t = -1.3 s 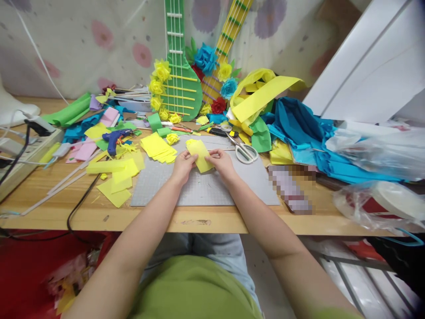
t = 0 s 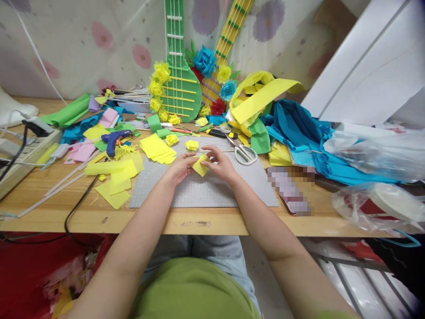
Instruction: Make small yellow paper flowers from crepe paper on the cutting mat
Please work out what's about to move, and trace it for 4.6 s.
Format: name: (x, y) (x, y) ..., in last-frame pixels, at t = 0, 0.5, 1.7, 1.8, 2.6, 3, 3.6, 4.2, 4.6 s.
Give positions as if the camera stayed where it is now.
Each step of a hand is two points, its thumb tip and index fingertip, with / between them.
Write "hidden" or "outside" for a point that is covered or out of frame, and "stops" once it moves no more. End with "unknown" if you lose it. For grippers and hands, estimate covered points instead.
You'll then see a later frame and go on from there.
left hand: (199, 158)/(197, 154) (202, 157)/(203, 154) (207, 164)/(206, 156) (207, 163)/(205, 156) (204, 163)/(199, 151) (204, 160)/(201, 160) (204, 160)/(202, 162) (202, 156)/(199, 157) (202, 158)/(199, 158)
right hand: (203, 163)/(201, 149) (205, 159)/(206, 148) (202, 161)/(208, 151) (203, 161)/(208, 151) (203, 160)/(208, 149) (203, 161)/(207, 151) (204, 159)/(207, 152) (206, 158)/(211, 150) (206, 161)/(207, 152)

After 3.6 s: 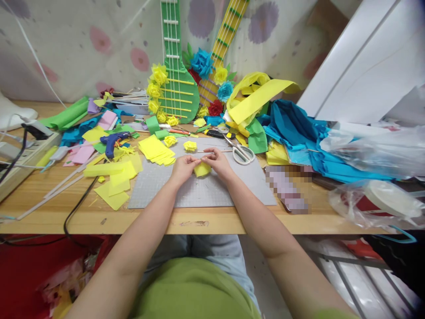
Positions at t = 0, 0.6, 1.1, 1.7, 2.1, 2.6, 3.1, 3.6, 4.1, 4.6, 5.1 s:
white-handled scissors: (238, 152) (238, 152) (238, 152) (238, 152) (238, 152) (235, 147) (234, 144) (212, 156) (209, 163) stops
yellow crepe paper piece: (202, 167) (204, 163) (201, 162) (199, 155) (198, 158) (189, 154) (181, 151) (172, 147) (171, 146) (179, 149) (186, 152)
left hand: (202, 161)/(200, 162) (200, 156)/(197, 158) (200, 158)/(197, 159) (200, 160)/(198, 158) (202, 162)/(201, 157) (189, 153)/(190, 151) (179, 151)/(182, 148) (171, 147)/(172, 145) (172, 147)/(173, 144) (178, 150)/(180, 146) (185, 153)/(188, 153)
right hand: (202, 159)/(205, 152) (204, 159)/(209, 150) (204, 162)/(205, 153) (203, 155)/(209, 150) (204, 158)/(208, 152) (234, 152)/(236, 147) (232, 145)/(230, 143) (214, 159)/(209, 162) (221, 154)/(205, 175) stops

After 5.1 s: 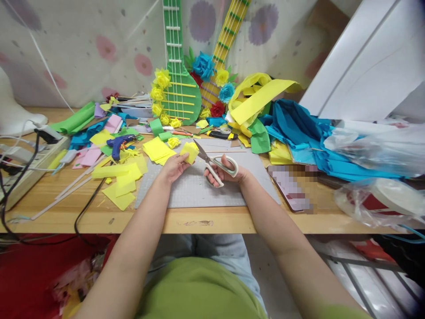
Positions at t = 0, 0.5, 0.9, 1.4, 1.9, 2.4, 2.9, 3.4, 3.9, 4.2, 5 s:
white-handled scissors: (211, 162) (210, 160) (210, 163) (215, 156) (213, 154) (220, 147) (209, 163) (208, 162) (208, 163) (210, 163) (216, 164)
yellow crepe paper piece: (189, 153) (188, 152) (189, 154) (193, 155) (200, 169) (199, 155) (177, 146) (186, 150) (186, 151) (187, 152) (189, 156)
left hand: (188, 154)/(192, 154) (187, 152)/(191, 152) (190, 154)/(192, 154) (193, 156)/(194, 155) (203, 168)/(203, 166) (203, 156)/(202, 155) (179, 147)/(178, 145) (189, 149)/(188, 147) (189, 150)/(188, 149) (190, 151)/(189, 149) (194, 155)/(194, 154)
right hand: (222, 152)/(206, 176) (220, 156)/(208, 171) (219, 156)/(205, 173) (219, 154)/(210, 164) (204, 165)/(209, 158) (205, 154)/(213, 151) (205, 173)/(211, 170) (203, 169)/(210, 171) (205, 170)/(212, 172) (207, 172)/(214, 172) (214, 174)/(218, 172)

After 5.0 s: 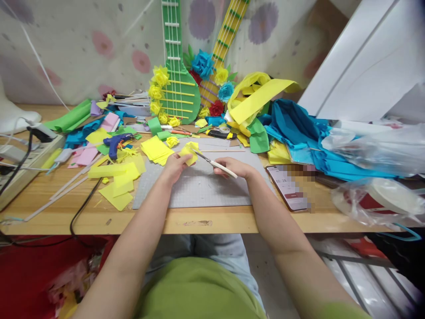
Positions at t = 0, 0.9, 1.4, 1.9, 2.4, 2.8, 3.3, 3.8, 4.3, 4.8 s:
white-handled scissors: (215, 164) (219, 166) (215, 159) (212, 160) (221, 145) (218, 146) (216, 151) (203, 164) (203, 164) (208, 163)
yellow crepe paper piece: (188, 156) (193, 161) (198, 157) (202, 160) (203, 153) (200, 152) (188, 147) stops
left hand: (193, 154)/(193, 153) (198, 159)/(197, 158) (203, 160)/(202, 154) (204, 162)/(206, 157) (207, 160)/(208, 154) (203, 155)/(202, 154) (190, 149)/(188, 149) (186, 149)/(186, 147) (187, 150)/(186, 146) (189, 150)/(189, 149)
right hand: (213, 174)/(218, 172) (217, 175)/(225, 173) (208, 154)/(208, 163) (203, 163)/(204, 164) (209, 154)/(216, 150) (208, 156)/(213, 151) (208, 157)/(214, 154) (197, 174)/(205, 168) (199, 172)/(206, 169) (206, 172)/(212, 170)

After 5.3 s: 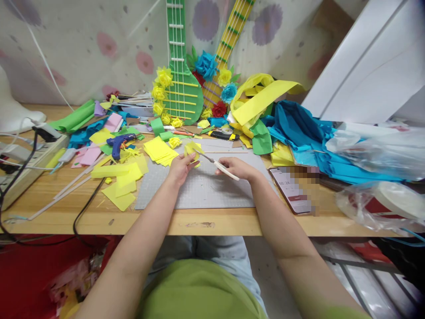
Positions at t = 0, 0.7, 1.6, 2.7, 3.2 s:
white-handled scissors: (217, 165) (218, 166) (224, 165) (220, 149) (227, 148)
yellow crepe paper piece: (193, 151) (197, 154) (198, 159) (203, 160) (212, 160)
yellow crepe paper offcut: hidden hidden hidden (190, 157) (200, 160)
left hand: (196, 154)/(195, 153) (203, 159)/(201, 158) (205, 162)/(203, 160) (211, 164)/(209, 163) (211, 166)/(209, 164)
right hand: (214, 174)/(221, 172) (214, 175)/(221, 172) (220, 173)/(227, 172) (209, 163)/(216, 156) (214, 158)/(220, 153)

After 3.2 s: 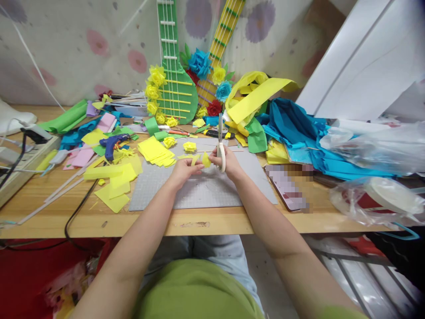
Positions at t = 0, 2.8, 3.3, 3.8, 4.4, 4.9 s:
white-handled scissors: (221, 147) (228, 144) (225, 145) (218, 146) (212, 152) (201, 164)
yellow crepe paper piece: (207, 159) (213, 157) (210, 158) (204, 160) (201, 164) (184, 149)
yellow crepe paper offcut: (194, 159) (167, 145) hidden hidden hidden hidden
left hand: (206, 165)/(204, 163) (164, 151)/(166, 151) (133, 141)/(136, 138) (208, 158)/(205, 157) (204, 163)/(200, 164) (184, 151)/(185, 149)
right hand: (208, 158)/(215, 153) (216, 154)/(223, 150) (212, 155)/(218, 151) (205, 157)/(213, 153) (203, 161)/(209, 156) (195, 174)/(203, 165)

